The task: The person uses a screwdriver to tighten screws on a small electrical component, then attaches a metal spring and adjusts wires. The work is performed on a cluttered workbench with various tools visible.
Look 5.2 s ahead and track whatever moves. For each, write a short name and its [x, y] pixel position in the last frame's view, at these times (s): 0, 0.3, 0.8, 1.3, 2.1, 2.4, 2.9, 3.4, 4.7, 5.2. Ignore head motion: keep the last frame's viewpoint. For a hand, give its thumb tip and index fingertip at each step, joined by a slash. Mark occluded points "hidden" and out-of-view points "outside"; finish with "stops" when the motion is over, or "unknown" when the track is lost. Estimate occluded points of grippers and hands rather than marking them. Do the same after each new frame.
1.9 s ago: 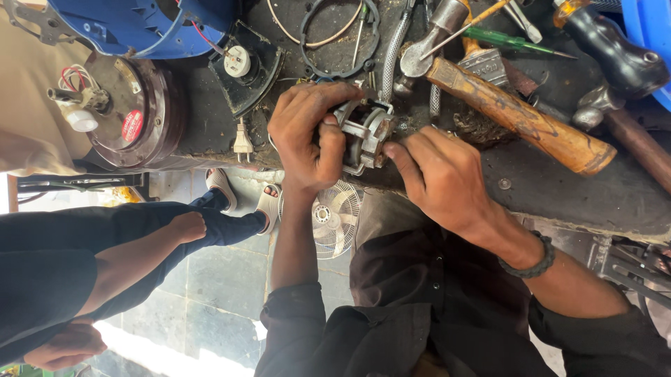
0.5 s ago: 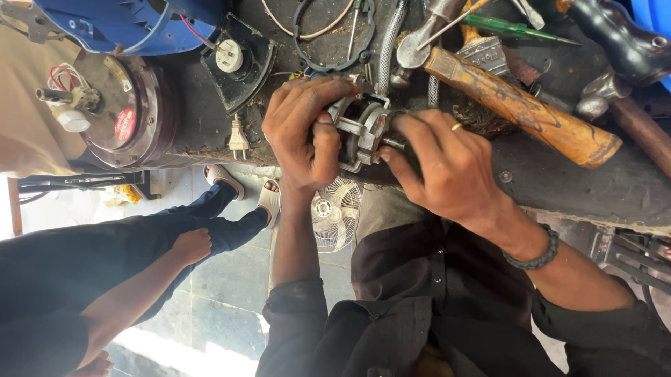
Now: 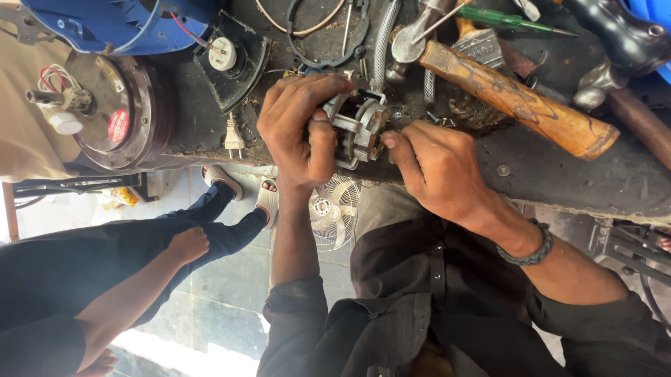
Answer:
small metal electric motor with coloured wires: [350, 126] [351, 129] [346, 128] [333, 121] [345, 133] [357, 133] [351, 131] [360, 150] [387, 138] [374, 138]
left hand: [325, 117]/[341, 84] [328, 121]/[342, 88] [321, 124]/[329, 95] [305, 142]/[291, 114] [420, 145]/[394, 114] [444, 147]/[424, 109] [453, 168]/[450, 148] [422, 198]/[420, 190] [341, 8]/outside unknown
right hand: [387, 139]/[397, 146] [425, 142]/[411, 135] [478, 127]/[477, 122] [503, 135]/[504, 127] [493, 131]/[495, 123] [480, 157]/[487, 115] [349, 189]/[357, 90] [342, 203]/[333, 109] [387, 205]/[422, 127] [386, 201]/[411, 138]

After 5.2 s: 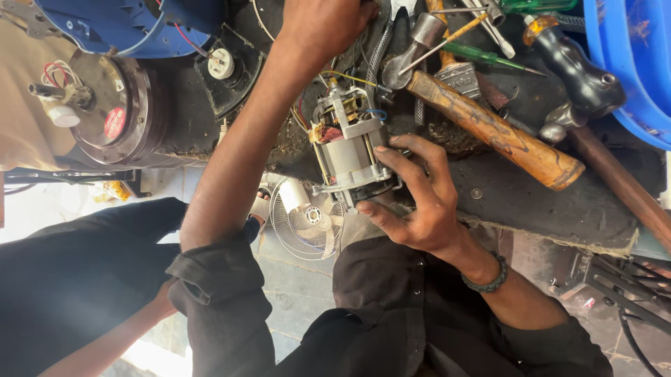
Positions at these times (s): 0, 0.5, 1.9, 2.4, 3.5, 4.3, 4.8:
small metal electric motor with coloured wires: [351, 149] [352, 147] [344, 154] [348, 157] [357, 163] stops
small metal coil spring with carbon brush: hidden hidden [366, 96] [356, 97] [369, 129] [355, 127] [362, 109]
right hand: [360, 208]/[385, 151] [360, 207]/[386, 150] [351, 101]/[357, 86] [355, 101]/[345, 86] [381, 134]/[382, 119] [363, 117]/[359, 110] [360, 120]/[364, 91]

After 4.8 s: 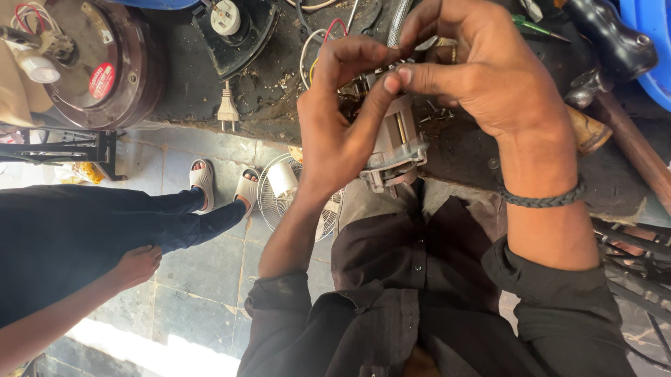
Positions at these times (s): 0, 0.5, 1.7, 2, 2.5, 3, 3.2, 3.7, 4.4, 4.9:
left hand: [398, 77]/[374, 56] [408, 75]/[393, 60] [407, 68]/[387, 59] [407, 68]/[387, 60] [407, 70]/[389, 62] [382, 76]/[389, 60] [383, 79]/[390, 59] [400, 80]/[395, 69] [407, 67]/[403, 68] [381, 66]/[391, 45]
right hand: [397, 77]/[405, 43] [413, 71]/[426, 63] [429, 69]/[431, 65] [433, 61]/[435, 59] [426, 68]/[430, 63] [413, 68]/[425, 70] [417, 69]/[425, 75] [411, 71]/[426, 81] [419, 62]/[429, 73] [350, 171]/[430, 108]

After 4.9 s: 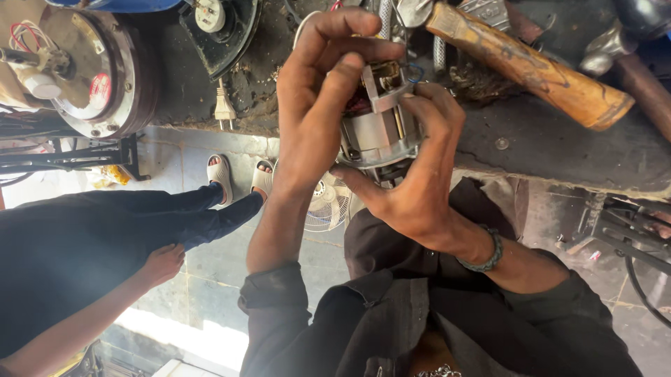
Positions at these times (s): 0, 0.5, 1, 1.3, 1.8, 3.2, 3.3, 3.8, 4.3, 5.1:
small metal electric motor with coloured wires: [375, 120] [389, 123] [400, 126] [308, 156] [266, 111] [348, 104] [344, 103] [345, 108] [318, 126] [283, 134]
hammer with light orange-brown wooden handle: [512, 59] [512, 59] [512, 59] [512, 59] [512, 59] [512, 59] [512, 59] [512, 59] [512, 59] [527, 31]
left hand: [355, 61]/[363, 38] [349, 143]/[283, 78] [400, 184]/[325, 64] [310, 220]/[208, 110] [311, 132]/[196, 115] [373, 132]/[327, 91] [372, 137]/[325, 98] [380, 151]/[327, 105] [337, 152]/[280, 130] [299, 170]/[240, 155]
right hand: [337, 171]/[410, 101] [381, 177]/[440, 142] [410, 188]/[457, 141] [335, 235]/[381, 160] [424, 95]/[436, 87] [509, 94]/[512, 84] [508, 99]/[512, 87] [476, 107]/[479, 101] [464, 116]/[472, 109] [525, 81]/[547, 54]

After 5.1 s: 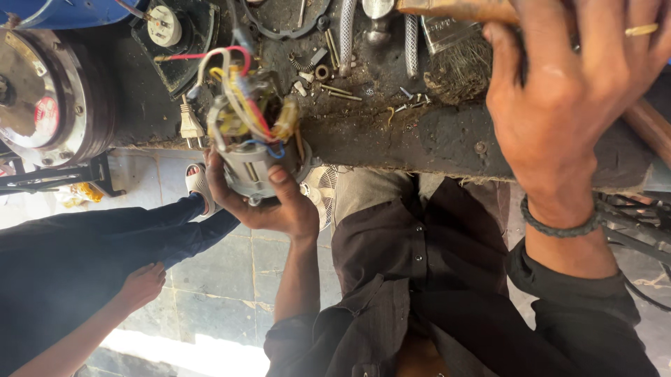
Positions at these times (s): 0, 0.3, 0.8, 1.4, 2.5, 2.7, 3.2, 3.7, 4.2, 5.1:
small metal electric motor with coloured wires: [255, 136] [244, 137] [263, 148] [288, 114] [310, 106] [312, 103] stops
hammer with light orange-brown wooden handle: [503, 10] outside stops
small metal coil spring with carbon brush: [297, 63] [297, 63] hidden hidden [367, 80] [375, 74] [347, 80] [334, 80] [343, 86] [340, 90]
left hand: [275, 173]/[211, 161] [263, 185]/[208, 172] [295, 167]/[229, 167] [324, 138]/[259, 129] [349, 124]/[314, 108] [348, 124]/[317, 109] [350, 130]/[322, 114] [352, 136]/[322, 122] stops
right hand: [504, 63]/[524, 33] [464, 113]/[473, 80] [346, 85]/[332, 59] [391, 47]/[377, 10] [363, 85]/[372, 65] [368, 78]/[380, 65] [349, 85]/[352, 58] [356, 105]/[360, 69] [369, 92]/[366, 75] [361, 99]/[361, 75]

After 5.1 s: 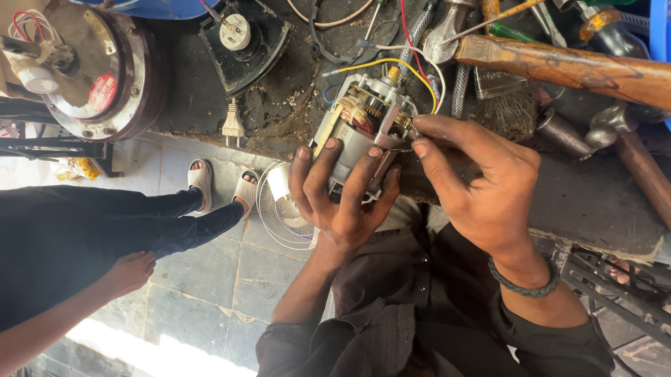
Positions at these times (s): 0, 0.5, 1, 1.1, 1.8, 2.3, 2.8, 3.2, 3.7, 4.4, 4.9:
left hand: [390, 170]/[371, 153] [390, 171]/[373, 155] [390, 170]/[378, 159] [390, 169]/[380, 159] stops
right hand: [418, 140]/[423, 120] [416, 127]/[415, 115] [412, 119]/[418, 110] [417, 118]/[421, 110] [422, 129]/[427, 120] [405, 124]/[415, 118] [421, 150]/[419, 126] [424, 142]/[434, 131] [440, 129]/[434, 118] [419, 147]/[424, 128] [431, 126]/[428, 120]

